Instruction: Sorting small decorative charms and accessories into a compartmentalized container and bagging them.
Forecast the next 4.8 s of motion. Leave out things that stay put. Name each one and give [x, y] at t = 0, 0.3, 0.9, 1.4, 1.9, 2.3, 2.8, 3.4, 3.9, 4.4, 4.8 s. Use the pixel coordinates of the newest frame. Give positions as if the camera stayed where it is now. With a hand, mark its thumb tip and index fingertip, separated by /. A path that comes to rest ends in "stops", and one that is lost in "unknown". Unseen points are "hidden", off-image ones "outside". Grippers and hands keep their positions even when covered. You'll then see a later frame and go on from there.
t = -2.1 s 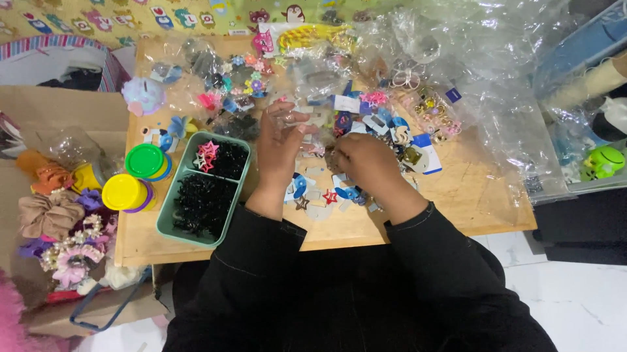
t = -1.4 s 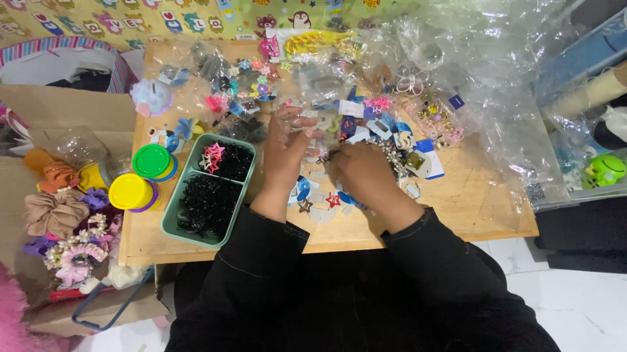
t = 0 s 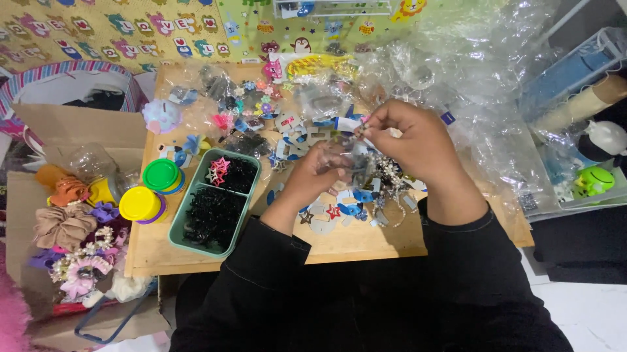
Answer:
small clear plastic bag: [348, 156] [348, 160] [346, 153] [348, 155] [336, 143] [317, 145] [326, 140] [327, 147] stops
pearl bead accessory cluster: [390, 176] [390, 176] [390, 176] [390, 176] [390, 176] [390, 176] [390, 176] [387, 159] [393, 161] [378, 169] [380, 164]
left hand: [340, 173]/[337, 149] [342, 174]/[344, 151] [349, 180]/[346, 148] [346, 175]/[338, 140] [331, 160]/[318, 127] [309, 139]/[297, 119] [316, 147]/[312, 126] [319, 149]/[315, 128] [322, 148]/[315, 127] [325, 151]/[317, 129] [326, 151]/[319, 131]
right hand: [370, 134]/[369, 125] [365, 140]/[366, 137] [358, 153]/[369, 157] [359, 151]/[376, 154] [371, 143]/[366, 117] [378, 173]/[376, 161] [400, 200]/[396, 193] [388, 188]/[385, 174] [389, 160]/[391, 144] [381, 171]/[366, 160] [383, 168]/[384, 159]

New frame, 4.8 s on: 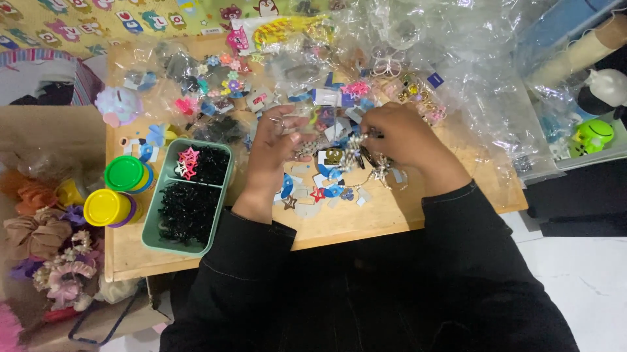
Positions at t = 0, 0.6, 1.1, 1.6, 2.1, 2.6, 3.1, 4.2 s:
pearl bead accessory cluster: [355, 147] [351, 137] [367, 134] [396, 109] [398, 76] [355, 124] hidden [377, 126]
left hand: [298, 134]/[290, 110] [295, 132]/[287, 108] [296, 132]/[288, 108] [293, 130]/[285, 107] [283, 124]/[276, 104] [283, 125]/[272, 103] [286, 128]/[275, 106] [287, 129]/[276, 106]
right hand: [366, 144]/[367, 134] [361, 138]/[359, 125] [376, 120]/[373, 112] [414, 81]/[397, 74] [416, 53]/[407, 43] [361, 99]/[354, 86] [368, 120]/[358, 120] [386, 108]/[381, 99]

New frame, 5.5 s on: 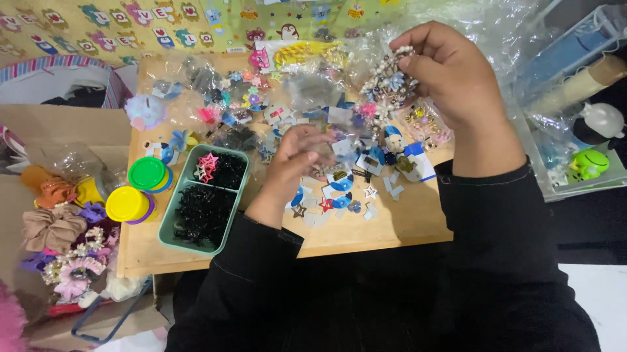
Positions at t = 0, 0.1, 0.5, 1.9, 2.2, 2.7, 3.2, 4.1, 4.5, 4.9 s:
small clear plastic bag: [323, 154] [326, 156] [317, 146] [312, 133] stops
pearl bead accessory cluster: [385, 80] [374, 102] [379, 118] [351, 193] [343, 200] [353, 184] [362, 170] [352, 167] [361, 181] [384, 172]
left hand: [318, 152]/[318, 133] [317, 154]/[318, 136] [315, 147]/[305, 127] [344, 172]/[339, 159] [345, 172]/[343, 162] [346, 182]/[333, 146] [349, 181]/[349, 170] [345, 169]/[347, 154] [331, 150]/[337, 133] [314, 141]/[291, 110]
right hand: [402, 59]/[394, 48] [389, 82]/[380, 71] [390, 106]/[384, 93] [343, 170]/[334, 167] [335, 184]/[335, 170] [358, 159]/[354, 153] [380, 151]/[373, 145] [350, 176]/[353, 150] [369, 168]/[357, 160] [389, 180]/[387, 169]

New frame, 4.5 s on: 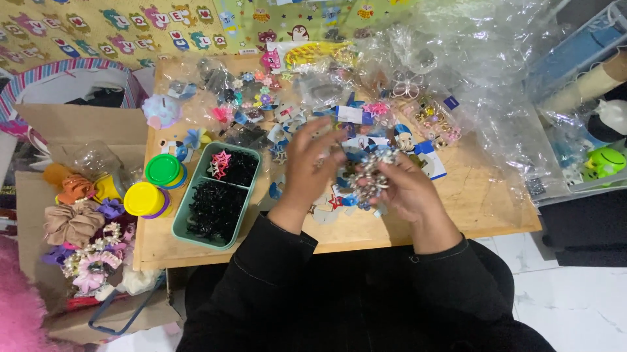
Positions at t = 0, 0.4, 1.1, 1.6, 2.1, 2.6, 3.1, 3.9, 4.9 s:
small clear plastic bag: [321, 130] [321, 130] [331, 139] [341, 145] [348, 151] [347, 153] [340, 152] [340, 153] [350, 149]
pearl bead accessory cluster: [370, 178] [393, 169] [364, 113] [336, 116] [348, 115] [347, 139] [339, 156] [340, 159] [348, 160]
left hand: [340, 147]/[346, 130] [324, 138]/[301, 108] [318, 137]/[323, 139] [325, 143]/[331, 143] [330, 140]/[335, 138] [332, 143]/[338, 142] [323, 137]/[329, 138] [329, 144]/[335, 143] [349, 178]/[346, 134]
right hand: [378, 165]/[366, 158] [398, 177]/[396, 166] [378, 103]/[371, 108] [342, 106]/[351, 109] [352, 101]/[355, 99] [357, 125]/[358, 116] [349, 136]/[340, 118] [344, 134]/[348, 121] [348, 98]/[346, 107]

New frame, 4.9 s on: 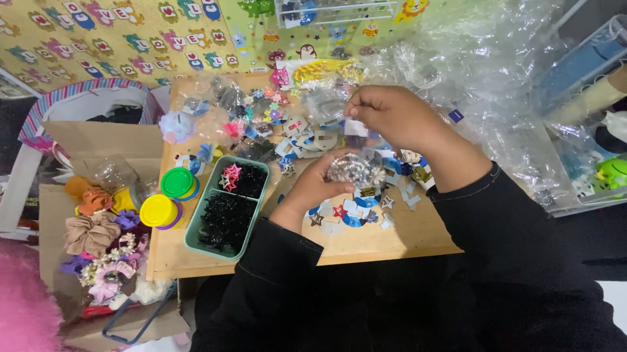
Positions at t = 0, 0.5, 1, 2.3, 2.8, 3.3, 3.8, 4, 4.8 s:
small clear plastic bag: [357, 161] [351, 164] [347, 164] [327, 139] [323, 141] [320, 135] [318, 139] stops
pearl bead accessory cluster: [355, 172] [348, 169] [343, 165] [326, 140] [322, 142] [319, 135] [318, 139] stops
clear packet with blue and white label: hidden hidden hidden [359, 124] [352, 109] [348, 108] stops
left hand: [356, 189]/[353, 146] [356, 184]/[348, 150] [353, 177]/[343, 147] [319, 143]/[302, 120] [315, 146]/[300, 125] [313, 139]/[298, 121] [313, 142]/[296, 122] [313, 144]/[296, 124] [318, 144]/[299, 125]
right hand: [355, 112]/[352, 121] [351, 157]/[359, 139] [352, 158]/[356, 154] [382, 142]/[380, 139] [376, 145]/[368, 135] [374, 140]/[368, 132] [365, 150]/[363, 151] [349, 165]/[345, 157] [345, 168]/[349, 162]

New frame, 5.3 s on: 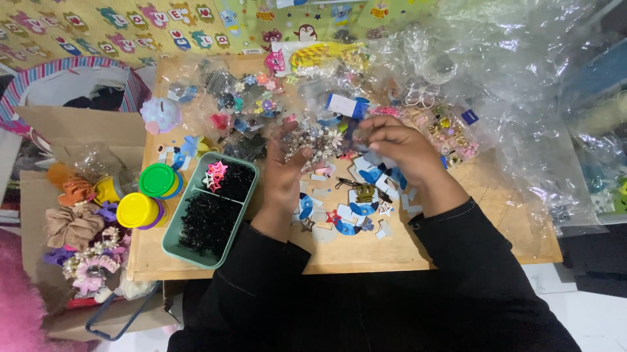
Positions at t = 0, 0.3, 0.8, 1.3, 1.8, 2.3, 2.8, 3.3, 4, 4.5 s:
small clear plastic bag: [315, 143] [320, 144] [341, 160] [353, 168] [347, 163] [335, 158] [342, 160] [343, 163] [343, 159] [336, 162]
pearl bead accessory cluster: [313, 143] [318, 144] [339, 160] [350, 171] [344, 166] [334, 162] [341, 168] [342, 171] [343, 168] [336, 171]
pale blue butterfly clip: [362, 136] [390, 140] [406, 121] [358, 143] hidden hidden hidden hidden hidden hidden
left hand: [311, 146]/[292, 124] [312, 148]/[295, 125] [339, 168]/[326, 137] [349, 181]/[344, 148] [341, 174]/[334, 141] [333, 163]/[323, 134] [324, 148]/[330, 137] [320, 147]/[336, 141] [316, 156]/[332, 137] [316, 145]/[325, 134]
right hand: [371, 147]/[368, 148] [390, 128]/[386, 134] [409, 125]/[422, 103] [365, 139]/[366, 139] [377, 136]/[372, 130] [359, 151]/[351, 135] [368, 139]/[361, 132] [379, 134]/[370, 135] [369, 141]/[360, 138] [360, 138]/[349, 132]

